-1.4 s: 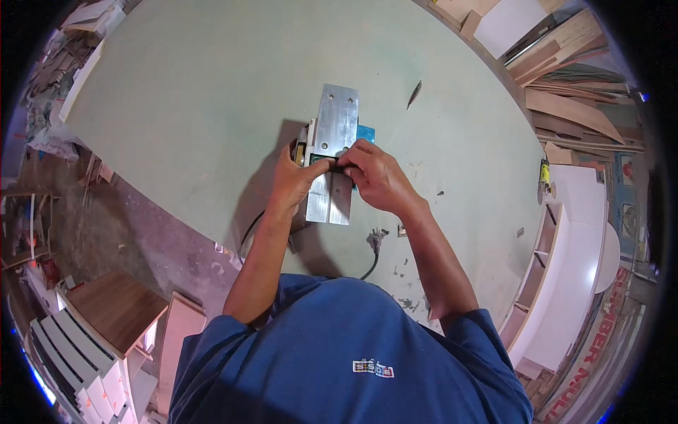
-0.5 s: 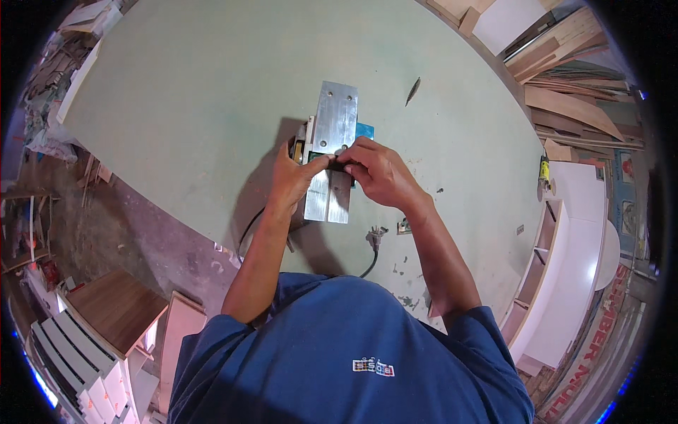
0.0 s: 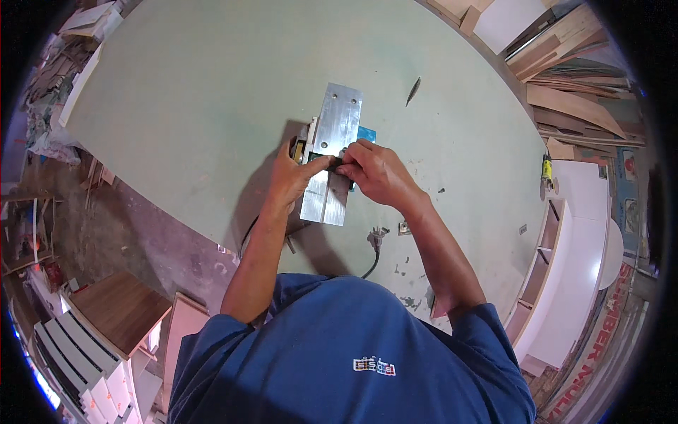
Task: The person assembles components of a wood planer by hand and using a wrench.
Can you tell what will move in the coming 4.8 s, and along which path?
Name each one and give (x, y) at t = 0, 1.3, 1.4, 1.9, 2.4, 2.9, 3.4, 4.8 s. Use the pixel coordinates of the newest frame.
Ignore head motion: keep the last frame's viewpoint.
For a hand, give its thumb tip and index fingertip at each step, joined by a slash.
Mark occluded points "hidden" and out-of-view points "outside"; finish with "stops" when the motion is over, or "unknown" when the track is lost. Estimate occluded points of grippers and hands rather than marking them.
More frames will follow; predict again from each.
left hand: (331, 160)/(307, 142) (329, 161)/(306, 140) (329, 161)/(304, 141) (330, 162)/(308, 140) (329, 162)/(303, 141) (332, 161)/(310, 140) (315, 144)/(311, 148) (328, 150)/(314, 142)

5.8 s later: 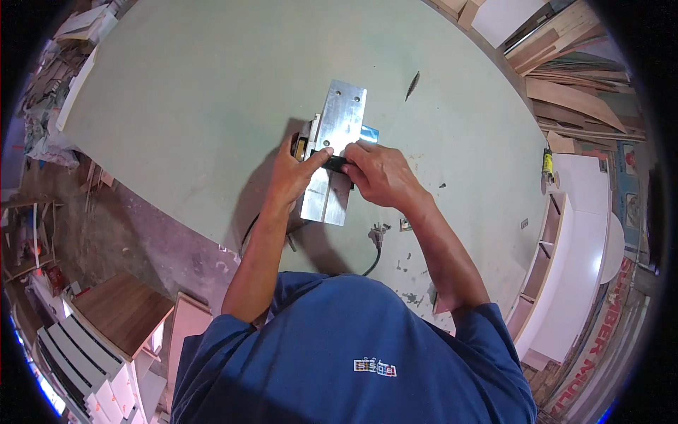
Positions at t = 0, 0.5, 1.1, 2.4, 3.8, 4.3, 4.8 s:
left hand: (331, 151)/(312, 137) (329, 151)/(315, 140) (320, 148)/(311, 138) (313, 143)/(303, 133) (312, 142)/(302, 131) (319, 145)/(305, 136) (321, 145)/(307, 135)
right hand: (347, 169)/(351, 160) (340, 166)/(352, 164) (335, 166)/(346, 163) (333, 164)/(343, 158) (333, 163)/(342, 157) (338, 165)/(349, 158) (342, 162)/(346, 156)

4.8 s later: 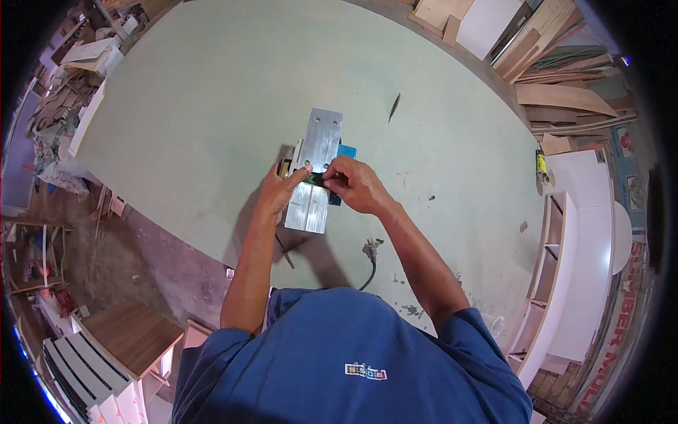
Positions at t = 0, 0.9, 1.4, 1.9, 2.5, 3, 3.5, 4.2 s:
small dark blade bolt: (431, 197) (431, 197) (431, 197) (431, 197) (431, 197) (431, 197) (431, 197) (435, 179)
right hand: (326, 182)/(330, 177) (323, 186)/(327, 179) (320, 183)/(321, 175) (329, 182)/(326, 179) (334, 185)/(333, 180) (329, 185)/(328, 180) (322, 187)/(325, 181) (426, 175)/(432, 178)

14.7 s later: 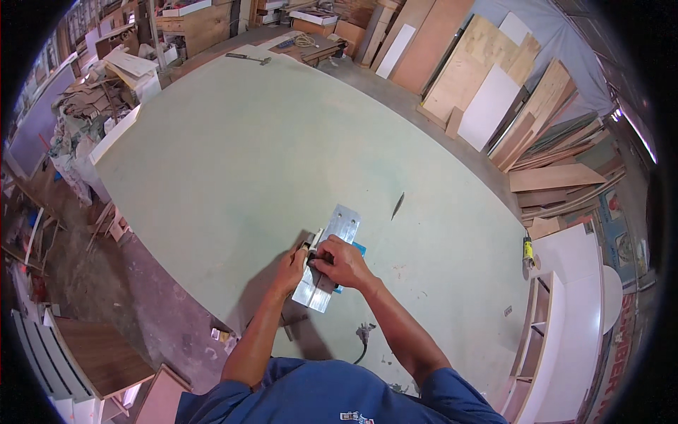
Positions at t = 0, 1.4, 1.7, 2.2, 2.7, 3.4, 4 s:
right hand: (319, 263)/(320, 257) (311, 262)/(317, 256) (314, 260)/(318, 255) (313, 262)/(312, 257) (320, 260)/(320, 256) (389, 320)/(388, 318) (369, 284)/(369, 283)

